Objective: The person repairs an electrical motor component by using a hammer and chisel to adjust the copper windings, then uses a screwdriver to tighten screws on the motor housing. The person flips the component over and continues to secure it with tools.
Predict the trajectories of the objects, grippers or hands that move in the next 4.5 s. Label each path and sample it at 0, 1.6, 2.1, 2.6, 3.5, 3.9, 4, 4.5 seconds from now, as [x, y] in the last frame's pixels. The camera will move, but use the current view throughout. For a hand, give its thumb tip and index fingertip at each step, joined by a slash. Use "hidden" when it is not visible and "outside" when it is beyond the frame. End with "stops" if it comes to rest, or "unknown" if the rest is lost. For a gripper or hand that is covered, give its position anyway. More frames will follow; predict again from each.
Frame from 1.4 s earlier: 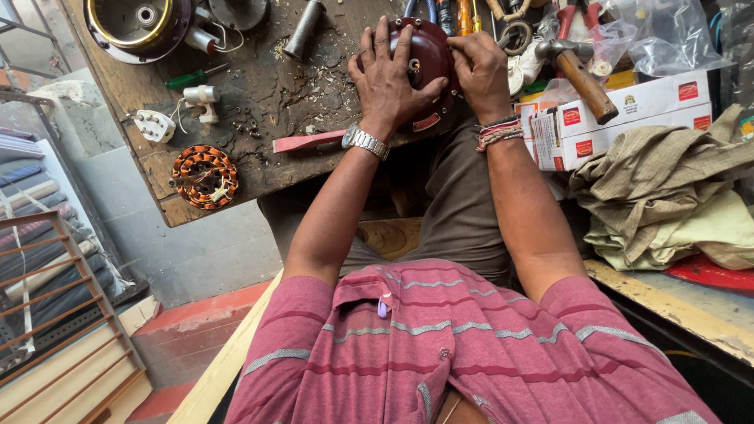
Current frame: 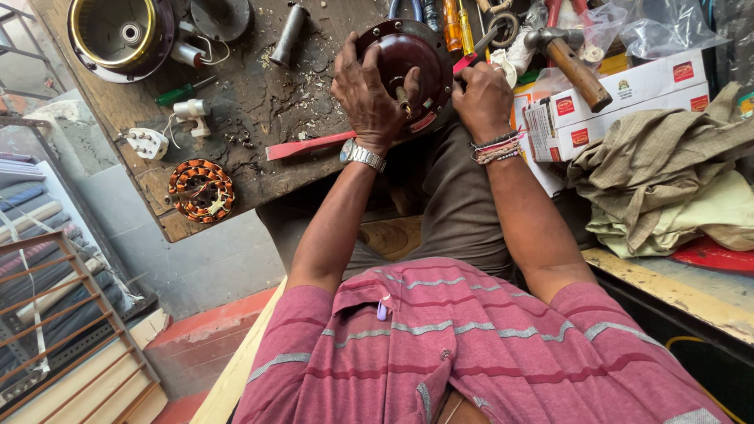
thin yellow screwdriver: [465, 28] hidden hidden hidden [448, 35] [464, 23] [467, 20] outside
left hand: [412, 69]/[373, 43] [406, 64]/[369, 43] [406, 59]/[369, 37] [408, 56]/[370, 28] stops

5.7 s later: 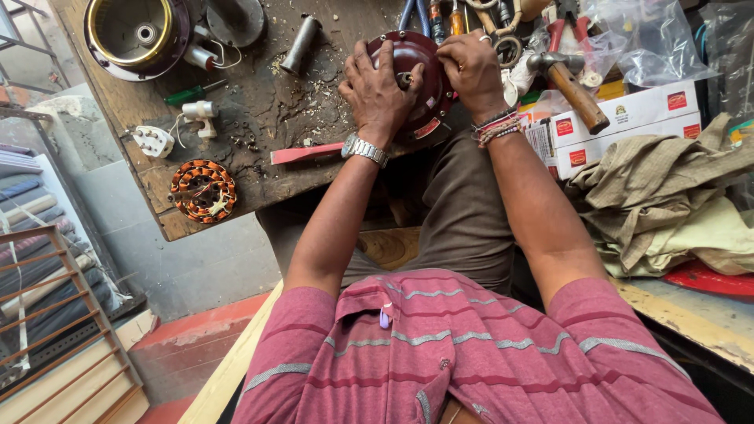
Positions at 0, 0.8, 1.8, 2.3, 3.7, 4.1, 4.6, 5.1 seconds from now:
maroon motor housing: [410, 85] [414, 82] [410, 86] [409, 83] [411, 84] [394, 91] stops
left hand: [418, 68]/[383, 40] [421, 67]/[387, 38] [421, 69]/[388, 42] [419, 70]/[385, 43] [423, 73]/[385, 39] [320, 151]/[316, 136] [220, 152]/[220, 147] [256, 169]/[245, 166]
right hand: [441, 57]/[441, 53] [442, 51]/[441, 44] [441, 59]/[453, 53] [439, 51]/[442, 48] [439, 62]/[457, 32] [424, 92]/[426, 70] [422, 95]/[419, 74] [421, 92]/[417, 76]

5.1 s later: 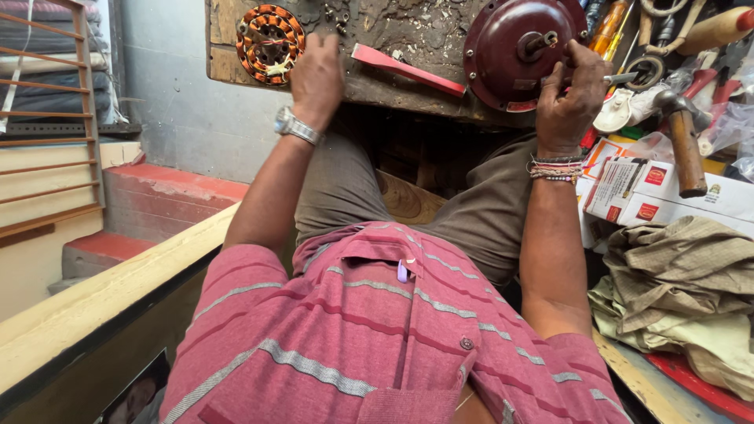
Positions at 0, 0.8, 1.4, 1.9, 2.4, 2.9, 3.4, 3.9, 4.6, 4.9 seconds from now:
maroon motor housing: [524, 51] [522, 52] [523, 52] [534, 52] [534, 52] [540, 52] [541, 61] [546, 41] [542, 54] [541, 53]
red flat chisel: [408, 69] [432, 40] [455, 12] stops
left hand: [342, 58]/[332, 48] [400, 2]/[411, 0] [374, 50]/[369, 42] [366, 56]/[367, 49] [474, 15]/[476, 9] [505, 0]/[492, 11] [508, 14]/[505, 18] [504, 16]/[502, 10] [495, 29]/[502, 19] [494, 30]/[500, 20]
right hand: [559, 65]/[571, 43] [559, 65]/[567, 48] [568, 61]/[574, 46] [398, 62]/[394, 52] [480, 112]/[484, 101] [541, 111]/[541, 103] [530, 110]/[530, 104] [536, 109]/[543, 98] [531, 113]/[540, 109] [530, 113]/[540, 109]

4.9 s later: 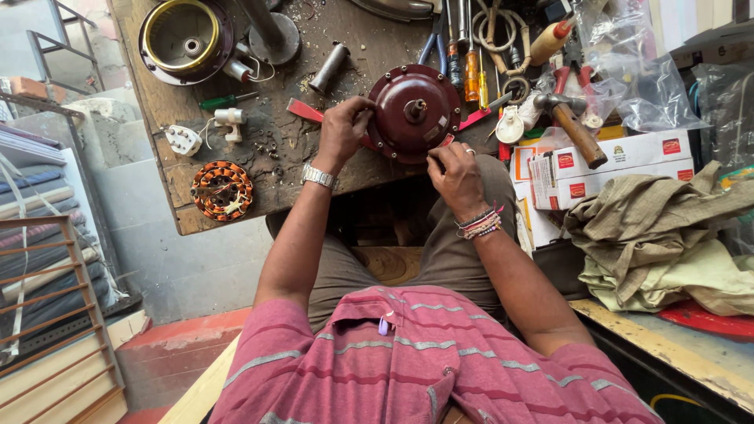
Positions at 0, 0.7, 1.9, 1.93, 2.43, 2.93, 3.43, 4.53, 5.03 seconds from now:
large dark-handled screwdriver: [454, 52] [454, 52] [454, 52] [454, 52] [454, 52] [454, 52] [454, 52] [509, 64] [491, 55]
left hand: [371, 111]/[372, 103] [373, 110]/[371, 104] [371, 111]/[367, 106] [372, 111]/[367, 105] [372, 110]/[365, 102] [374, 107]/[369, 100] [385, 97]/[379, 96] [430, 99]/[408, 69] [429, 101]/[404, 71]
right hand: [429, 158]/[434, 153] [427, 159]/[436, 154] [426, 157]/[438, 156] [425, 157]/[438, 156] [429, 156]/[436, 151] [432, 154]/[437, 151] [481, 109]/[477, 107] [509, 55]/[527, 39] [487, 55]/[537, 18]

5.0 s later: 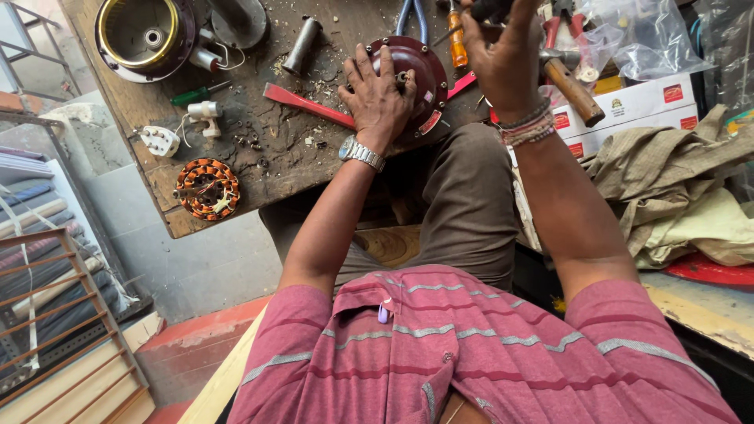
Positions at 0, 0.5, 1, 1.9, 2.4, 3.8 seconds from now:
large dark-handled screwdriver: [467, 19] [458, 14] [451, 9] [467, 2] [468, 9] [453, 1]
right hand: [464, 18]/outside [450, 9]/outside [440, 5]/outside [458, 2]/outside [463, 8]/outside outside

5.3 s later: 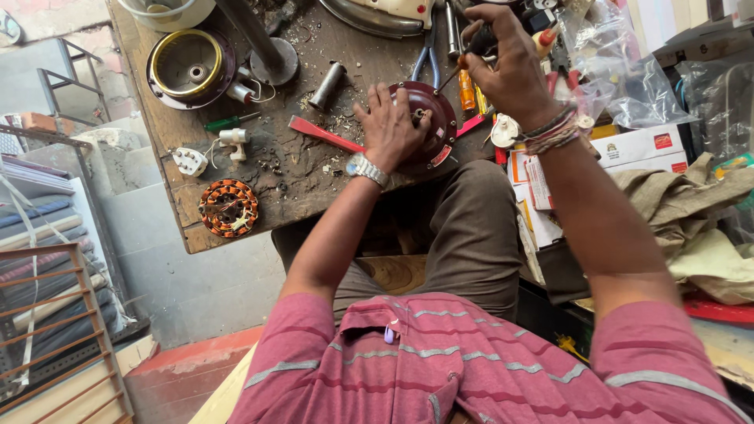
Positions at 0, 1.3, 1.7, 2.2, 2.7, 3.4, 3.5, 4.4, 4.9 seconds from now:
large dark-handled screwdriver: [471, 54] hidden [462, 47] [456, 51] [486, 59] [475, 92] stops

